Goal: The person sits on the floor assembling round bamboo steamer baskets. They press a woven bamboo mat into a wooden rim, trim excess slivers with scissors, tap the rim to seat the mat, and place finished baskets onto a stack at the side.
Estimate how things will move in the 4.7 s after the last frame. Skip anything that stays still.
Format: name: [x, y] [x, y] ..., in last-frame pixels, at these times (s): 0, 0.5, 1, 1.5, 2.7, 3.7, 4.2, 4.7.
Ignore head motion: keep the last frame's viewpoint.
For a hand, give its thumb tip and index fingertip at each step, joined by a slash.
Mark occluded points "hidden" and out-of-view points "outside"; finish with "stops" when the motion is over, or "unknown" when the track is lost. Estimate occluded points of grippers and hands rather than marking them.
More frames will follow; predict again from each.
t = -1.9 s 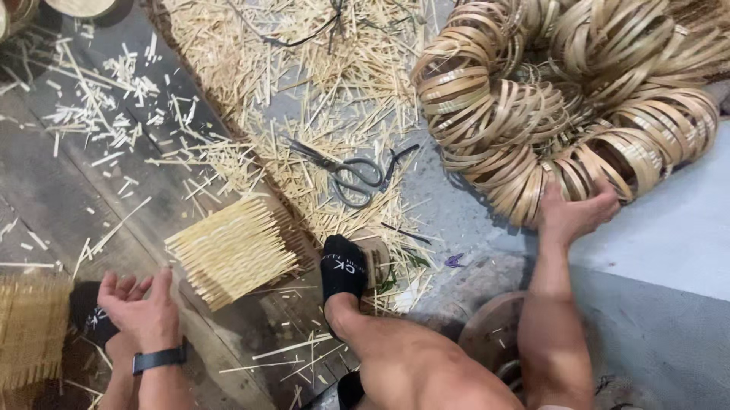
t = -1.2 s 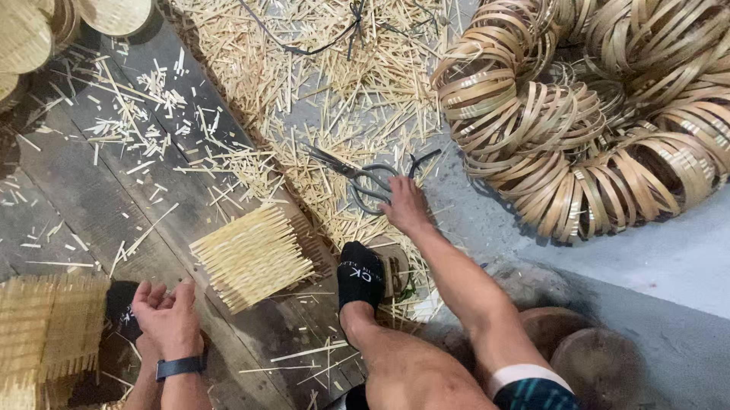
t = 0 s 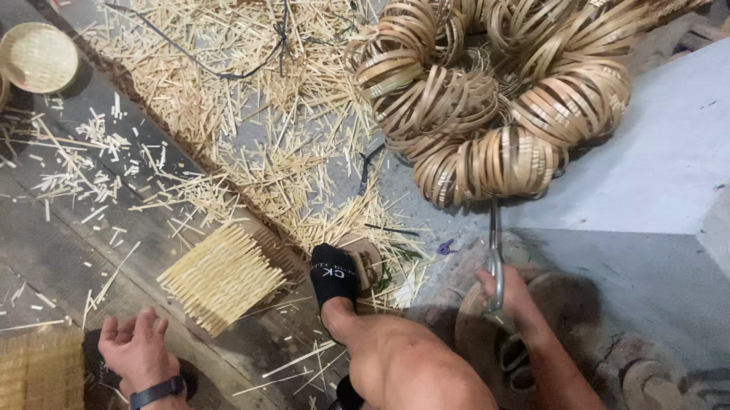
large metal scissors: [495, 245] [531, 223] [528, 202] [536, 177] [372, 176] [351, 164] stops
bamboo rim ring: hidden hidden hidden hidden hidden [476, 80] [460, 64] [279, 128]
left hand: [147, 312]/[114, 319] [146, 311]/[112, 320] [140, 305]/[104, 315] [141, 294]/[102, 302] [127, 285]/[92, 296] [133, 284]/[100, 293] [132, 277]/[104, 286] [208, 155]/[233, 149]
right hand: [478, 272]/[482, 286] [504, 250]/[504, 260] [515, 206]/[515, 232] [519, 179]/[519, 194] [378, 201]/[386, 185] [464, 110]/[473, 110] [492, 73]/[495, 65] [316, 174]/[307, 167]

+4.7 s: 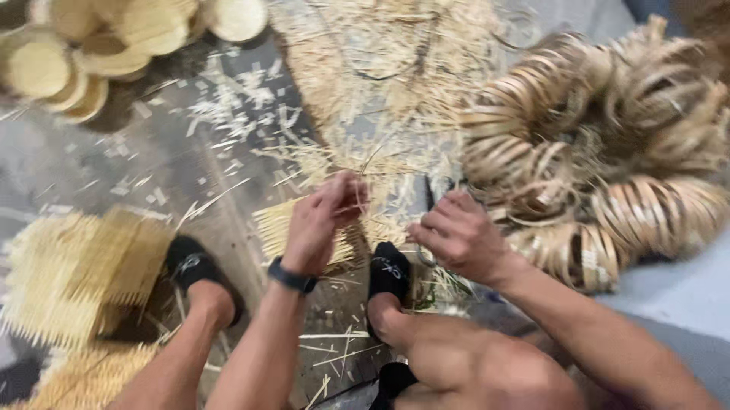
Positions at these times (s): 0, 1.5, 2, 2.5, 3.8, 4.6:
square woven bamboo mat: [291, 233] [291, 233] [291, 233] [291, 233] [305, 243] [306, 244]
bamboo rim ring: [399, 188] [289, 257] [278, 233] [290, 236] [303, 245] [306, 248]
left hand: [335, 187]/[353, 186] [212, 185]/[255, 221] [226, 193]/[239, 209] [249, 205]/[247, 222] [277, 243]/[277, 246] [279, 250]/[272, 246]
right hand: [416, 236]/[412, 228] [243, 221]/[245, 216] [308, 183]/[300, 202] [312, 195]/[315, 218] [324, 232]/[329, 228] [330, 234]/[333, 227]

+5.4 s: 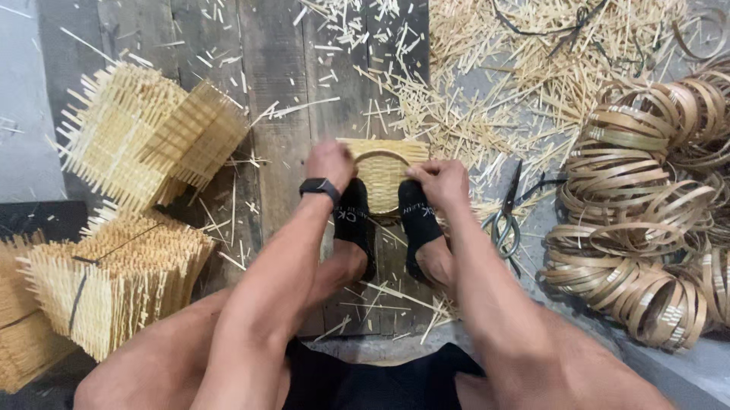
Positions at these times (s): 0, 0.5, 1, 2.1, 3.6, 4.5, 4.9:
large metal scissors: [505, 216] [505, 216] [505, 216] [511, 204] [472, 171] [473, 166] [465, 168]
square woven bamboo mat: [382, 175] [390, 146] [398, 133] [452, 147] [452, 137] [456, 139] hidden
bamboo rim ring: [382, 182] [389, 174] [394, 172] [402, 163] [414, 165] [415, 166] [410, 163]
left hand: [350, 155]/[349, 159] [390, 137]/[389, 137] [396, 133]/[391, 137] [411, 194]/[402, 163] [415, 188]/[425, 153] [406, 181]/[419, 150] [417, 188]/[424, 158]
right hand: [410, 170]/[417, 170] [375, 195]/[375, 210] [411, 146]/[414, 154] [495, 228]/[516, 223] [485, 170]/[494, 167] [480, 170]/[496, 165] [478, 168]/[486, 164]

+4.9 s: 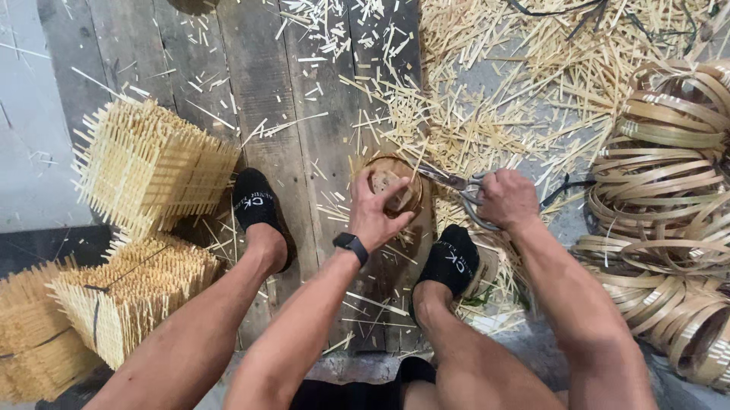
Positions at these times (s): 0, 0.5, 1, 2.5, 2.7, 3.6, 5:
large metal scissors: [463, 186] [466, 187] [465, 187] [510, 165] stops
bamboo rim ring: [390, 188] [393, 190] [395, 187] [407, 200] [410, 203] [404, 200] outside
round wooden mould with handle: [390, 188] [394, 190] [396, 189] [406, 210] [408, 212] [404, 200] [429, 205]
left hand: [401, 215]/[405, 182] [395, 215]/[411, 198] [401, 213]/[402, 173] [395, 179]/[389, 168] [403, 184]/[396, 176] [389, 214]/[393, 210] [240, 79]/[284, 93]
right hand: [479, 186]/[488, 179] [477, 192]/[492, 184] [474, 193]/[496, 186] [427, 196]/[428, 186] [428, 196]/[431, 192] [428, 208]/[431, 211] [437, 211]/[432, 205]

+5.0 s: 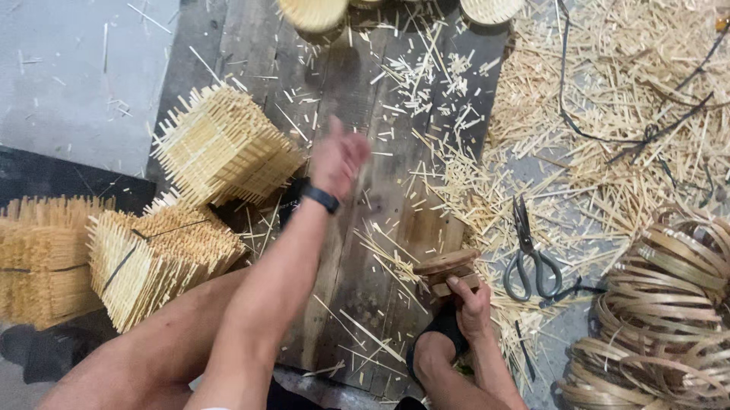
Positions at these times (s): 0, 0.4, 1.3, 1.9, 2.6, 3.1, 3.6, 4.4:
round wooden mould with handle: [448, 271] [422, 256] hidden hidden hidden hidden hidden hidden
square woven bamboo mat: [245, 157] [245, 157] [427, 250] [418, 252] [429, 287] stops
bamboo rim ring: hidden hidden hidden hidden [676, 407] [608, 319] [482, 370] [445, 205]
left hand: [330, 117]/[359, 138] [414, 237]/[412, 228] [407, 296]/[419, 289] [388, 244]/[380, 234] [348, 216]/[328, 197] [542, 372]/[562, 343] [470, 265]/[464, 287] [385, 171]/[401, 191]
right hand: [455, 280]/[450, 272] [440, 252]/[437, 246] [442, 259]/[447, 254] [431, 257]/[442, 250] outside [593, 369]/[591, 368] [481, 315]/[491, 312] [520, 213]/[485, 214]

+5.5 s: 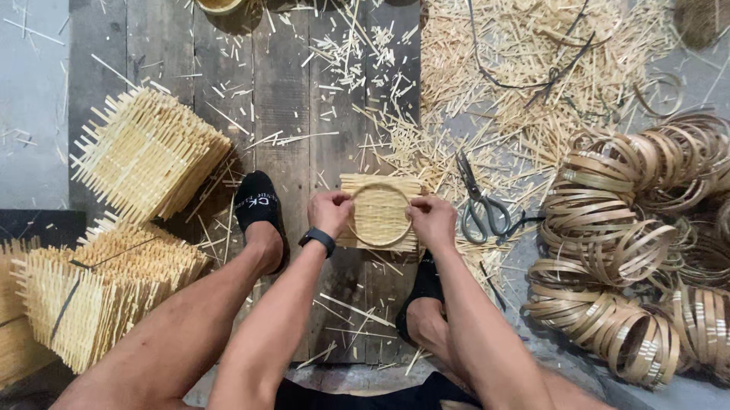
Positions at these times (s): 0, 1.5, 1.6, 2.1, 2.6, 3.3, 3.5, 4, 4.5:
large metal scissors: [477, 200] [477, 200] [477, 200] [477, 200] [477, 200] [477, 200] [477, 200] [476, 202] [443, 218]
round wooden mould with handle: hidden hidden hidden hidden hidden [394, 208] [383, 203] [373, 196] [387, 201]
square woven bamboo mat: [381, 212] [380, 209] [380, 207] [388, 207] [385, 194] [394, 188] [387, 204] [376, 191] [387, 197]
bamboo rim ring: [380, 214] [377, 216] [377, 213] [383, 214] [383, 196] [393, 193] [382, 205] [373, 195] [387, 200]
left hand: [352, 199]/[349, 194] [352, 203]/[348, 195] [352, 201]/[347, 193] [388, 179]/[390, 178] [385, 162]/[384, 165] [386, 191]/[389, 182] [371, 228]/[381, 221] [393, 207]/[380, 184] [398, 222]/[384, 185]
right hand: [408, 208]/[413, 202] [405, 207]/[412, 200] [404, 206]/[410, 200] [370, 232]/[368, 247] [401, 189]/[403, 192] [537, 174]/[543, 178] [528, 209]/[532, 209] [470, 224]/[486, 208] [445, 233]/[463, 221]

